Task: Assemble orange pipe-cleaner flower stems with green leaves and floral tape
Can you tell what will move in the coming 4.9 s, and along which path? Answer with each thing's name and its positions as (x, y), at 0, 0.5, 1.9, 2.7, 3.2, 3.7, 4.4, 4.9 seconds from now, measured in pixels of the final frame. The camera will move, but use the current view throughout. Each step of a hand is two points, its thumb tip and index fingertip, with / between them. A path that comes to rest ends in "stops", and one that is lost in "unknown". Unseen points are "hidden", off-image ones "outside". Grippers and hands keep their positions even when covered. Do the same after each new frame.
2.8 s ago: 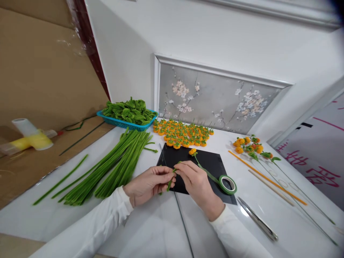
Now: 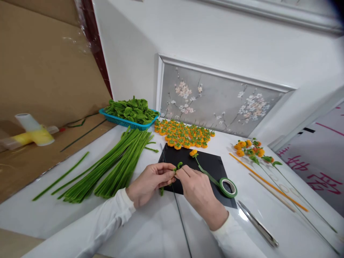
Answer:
short green pipe-cleaner piece: (175, 171) (175, 172) (177, 170) (179, 176) (178, 182) (179, 190) (178, 187) (186, 165)
left hand: (178, 173)/(177, 170) (177, 174)/(177, 171) (177, 173)/(175, 180) (180, 181)/(177, 185) (179, 184)/(180, 191) (181, 195)/(174, 201) (179, 191)/(171, 199) (149, 147)/(155, 148)
right hand: (182, 174)/(179, 180) (179, 175)/(177, 178) (186, 171)/(180, 175) (193, 170)/(185, 173) (183, 178)/(180, 186) (187, 185)/(179, 192) (187, 181)/(181, 187) (201, 168)/(192, 165)

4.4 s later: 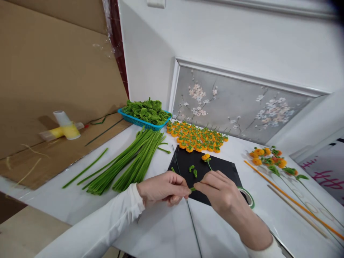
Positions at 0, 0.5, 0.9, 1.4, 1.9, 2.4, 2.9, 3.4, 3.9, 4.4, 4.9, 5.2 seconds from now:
short green pipe-cleaner piece: (192, 189) (200, 167) (224, 162) (222, 154) (217, 157) (219, 156) (222, 152) (195, 173) (201, 181) (206, 173) (183, 191) (179, 194)
short bent green pipe-cleaner piece: (164, 150) (167, 150) (172, 146) (194, 168) (202, 171) (202, 170) (182, 155) (185, 163) (194, 176) (191, 183) stops
left hand: (195, 193)/(186, 201) (162, 146)/(167, 148) (173, 148)/(173, 151) (198, 171)/(194, 172) (204, 181)/(199, 181) (202, 176)/(202, 179) (189, 155)/(185, 161) (190, 169)/(187, 167) (197, 180)/(196, 181) (173, 143)/(175, 144) (84, 149)/(81, 148) (95, 162)/(90, 159)
right hand: (202, 184)/(195, 189) (217, 172)/(207, 167) (222, 168)/(218, 164) (215, 169)/(206, 163) (208, 171)/(202, 170) (208, 172)/(204, 169) (221, 163)/(223, 149) (197, 180)/(197, 183) (201, 174)/(199, 167) (214, 166)/(211, 165) (191, 181)/(184, 183) (185, 181)/(178, 180)

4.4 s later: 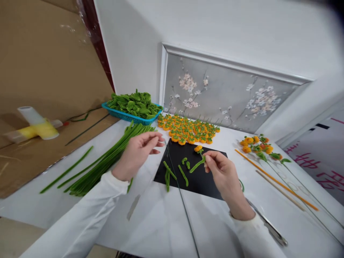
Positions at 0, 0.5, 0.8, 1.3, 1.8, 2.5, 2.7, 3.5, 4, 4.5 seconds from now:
short green pipe-cleaner piece: (197, 166) (175, 186) (170, 189) (197, 165) (192, 167) (185, 168) (181, 172) (179, 168) (176, 172) (178, 171)
long green pipe cleaner: (68, 170) (68, 170) (68, 170) (79, 157) (163, 155) (157, 168) (159, 171) (159, 179) (156, 178) (157, 166)
short straight green pipe-cleaner piece: (170, 171) (170, 171) (170, 171) (170, 171) (170, 171) (170, 171) (170, 171) (164, 184) (162, 179) (168, 185)
left hand: (161, 137)/(164, 138) (58, 150)/(55, 149) (74, 164)/(68, 162) (93, 145)/(91, 147) (165, 146)/(164, 147) (168, 159)/(164, 163) (170, 164)/(166, 164) (166, 174)/(167, 172) (159, 171)/(164, 168) (158, 144)/(161, 149)
right hand: (205, 157)/(202, 157) (182, 174)/(175, 177) (176, 175)/(170, 175) (197, 161)/(192, 160) (188, 176)/(188, 181) (191, 174)/(186, 170) (185, 176)/(180, 173) (185, 175)/(189, 183) (182, 179)/(187, 187) (176, 182)/(185, 195)

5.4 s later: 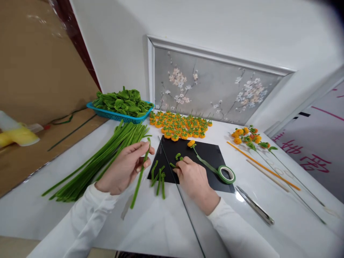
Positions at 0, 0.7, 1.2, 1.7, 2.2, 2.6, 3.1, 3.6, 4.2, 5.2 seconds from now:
short green pipe-cleaner piece: (174, 166) (190, 153) (176, 164) (201, 146) (186, 155) (175, 164) (177, 166) (176, 164) (171, 172) (177, 171)
long green pipe cleaner: (141, 173) (155, 173) (149, 178) (144, 169) (146, 174) (142, 194) stops
left hand: (152, 144)/(153, 153) (164, 155)/(161, 158) (167, 156)/(165, 167) (154, 157)/(157, 151) (158, 161)/(159, 148) (164, 153)/(166, 151) (175, 173)/(172, 177) (174, 173)/(172, 173) (174, 170)/(174, 175) (167, 162)/(169, 165)
right hand: (178, 167)/(177, 171) (193, 157)/(189, 152) (183, 164)/(176, 164) (210, 148)/(199, 142) (195, 154)/(189, 152) (187, 162)/(175, 163) (186, 162)/(176, 159) (187, 162)/(177, 156) (182, 165)/(172, 164) (189, 162)/(181, 164)

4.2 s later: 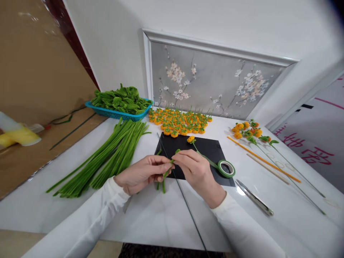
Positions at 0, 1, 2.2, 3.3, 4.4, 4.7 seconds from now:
short green pipe-cleaner piece: (169, 168) (175, 167) (177, 163) stops
short green pipe cleaner with curled tip: (164, 186) (164, 186) (170, 168) (168, 171) (172, 170) (171, 167)
left hand: (173, 165)/(173, 171) (165, 158)/(168, 161) (169, 164)/(171, 151) (172, 167)/(168, 165) (170, 165)/(170, 159) (168, 162)/(170, 154)
right hand: (181, 160)/(171, 160) (188, 157)/(179, 160) (190, 157)/(180, 158) stops

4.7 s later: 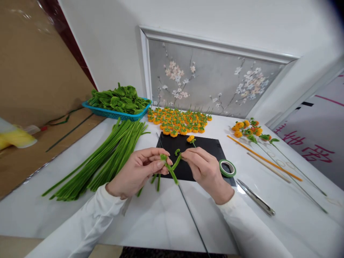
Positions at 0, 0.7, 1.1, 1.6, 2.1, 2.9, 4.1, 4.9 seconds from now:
short green pipe-cleaner piece: (176, 163) (186, 154) (183, 156) (180, 158) (175, 156) (190, 146) (194, 145) (179, 156)
short green pipe cleaner with curled tip: (170, 169) (168, 168) (172, 180) (169, 182) stops
short straight green pipe-cleaner piece: (159, 183) (159, 183) (159, 183) (159, 183) (159, 183) (159, 183) (156, 179) (160, 177)
left hand: (167, 164)/(169, 155) (169, 162)/(170, 158) (172, 172)/(174, 169) (173, 168)/(174, 165) (172, 165)/(170, 171) (145, 138)/(145, 146) (163, 167)/(159, 170) (164, 163)/(164, 163)
right hand: (188, 158)/(179, 158) (199, 150)/(190, 146) (196, 151)/(186, 149) (194, 153)/(184, 151) (189, 154)/(181, 146) (196, 148)/(191, 147) (195, 150)/(192, 139) (184, 159)/(179, 154)

